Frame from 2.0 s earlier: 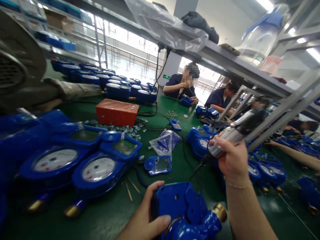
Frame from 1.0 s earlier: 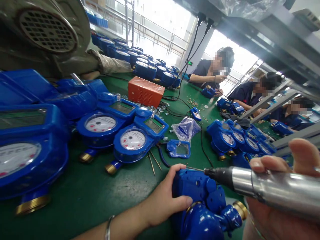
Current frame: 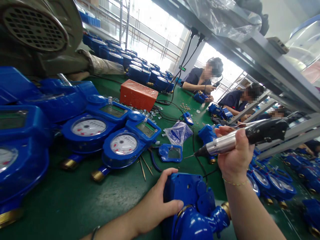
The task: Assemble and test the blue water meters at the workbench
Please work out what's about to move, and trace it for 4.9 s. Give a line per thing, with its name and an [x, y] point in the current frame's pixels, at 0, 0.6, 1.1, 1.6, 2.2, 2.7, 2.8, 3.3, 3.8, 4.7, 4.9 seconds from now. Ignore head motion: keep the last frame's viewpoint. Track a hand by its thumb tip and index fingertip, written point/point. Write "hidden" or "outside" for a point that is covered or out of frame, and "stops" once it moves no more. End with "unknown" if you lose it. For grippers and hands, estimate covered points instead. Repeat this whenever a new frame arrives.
silver and black electric screwdriver: [242, 137] [266, 173] [249, 187] [240, 195] [235, 194] [233, 189] [233, 190] [228, 192] [224, 200] [296, 219] [296, 208]
blue water meter with brass fittings: [193, 213] [193, 211] [191, 213] [189, 217] [188, 218] [189, 220] [188, 220] [187, 221] [188, 222] [192, 214] [194, 213]
left hand: [180, 205]/[176, 172] [180, 205]/[172, 168] [181, 206]/[173, 170] [181, 207]/[175, 172] [181, 207]/[175, 173] [182, 210]/[176, 174] [181, 211]/[176, 175] [181, 213]/[176, 176] [181, 214]/[175, 177] [179, 201]/[174, 173] [179, 199]/[173, 172]
right hand: [241, 132]/[240, 126] [297, 176]/[278, 143] [244, 190]/[243, 167] [230, 201]/[234, 175] [222, 198]/[225, 173] [224, 198]/[227, 173] [224, 193]/[228, 172] [218, 196]/[226, 180] [220, 200]/[228, 183] outside [310, 217]/[311, 191]

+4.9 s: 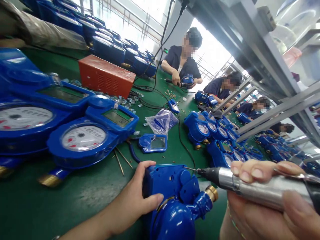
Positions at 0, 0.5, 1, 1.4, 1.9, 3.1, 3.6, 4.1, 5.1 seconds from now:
silver and black electric screwdriver: [275, 191] [240, 171] [236, 168] [236, 167] [236, 170] [247, 181] hidden hidden hidden
blue water meter with brass fittings: [176, 205] [174, 204] [174, 204] [174, 202] [175, 203] [175, 208] [173, 216] [165, 221] [163, 221]
left hand: [160, 194]/[154, 165] [160, 194]/[154, 166] [160, 196]/[156, 166] [159, 196]/[155, 166] [161, 197]/[156, 167] [159, 199]/[156, 168] [161, 189]/[157, 170] stops
right hand: [289, 200]/[289, 173] [232, 181]/[235, 163] [233, 179]/[234, 161] [235, 179]/[237, 161] [234, 181]/[236, 163] [247, 186]/[250, 168] unknown

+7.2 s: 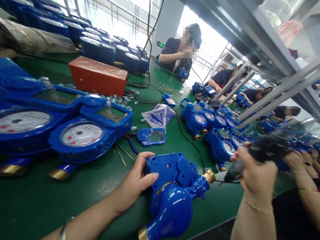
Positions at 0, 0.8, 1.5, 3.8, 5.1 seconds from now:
silver and black electric screwdriver: [260, 152] [196, 154] [196, 154] [253, 201] [241, 195]
blue water meter with brass fittings: [173, 195] [174, 194] [167, 203] [168, 195] [166, 196]
left hand: [158, 172]/[154, 157] [158, 173]/[154, 158] [137, 154]/[156, 155] [149, 171]/[159, 157] [148, 174]/[158, 158]
right hand: [242, 150]/[240, 150] [228, 178]/[209, 168] [137, 182]/[124, 162] [254, 212]/[257, 175] [231, 205]/[231, 170]

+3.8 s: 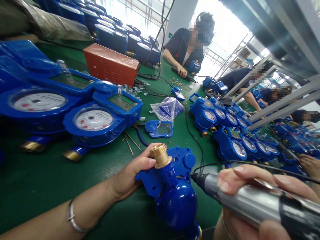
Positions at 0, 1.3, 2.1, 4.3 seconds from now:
silver and black electric screwdriver: [265, 207] [253, 198] [252, 196] hidden
left hand: [155, 160]/[165, 149] [154, 164]/[165, 150] [156, 163]/[166, 150] [165, 158]/[164, 152]
right hand: [275, 221]/[281, 180] [250, 210]/[252, 171] [253, 202]/[252, 174] unknown

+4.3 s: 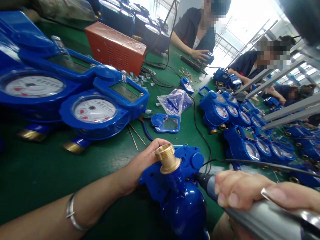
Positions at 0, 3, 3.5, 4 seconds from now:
blue water meter with brass fittings: [178, 190] hidden hidden [172, 183]

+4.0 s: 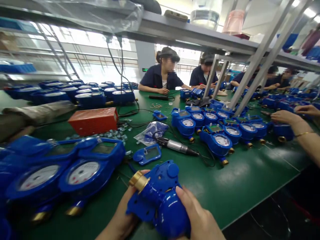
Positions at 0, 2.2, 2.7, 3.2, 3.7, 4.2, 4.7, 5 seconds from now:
blue water meter with brass fittings: [162, 203] hidden hidden [169, 181] [162, 194] [165, 194] [168, 194] [171, 192]
blue meter display cover: hidden hidden hidden [166, 168] [158, 176] [161, 179] [162, 178] [170, 174]

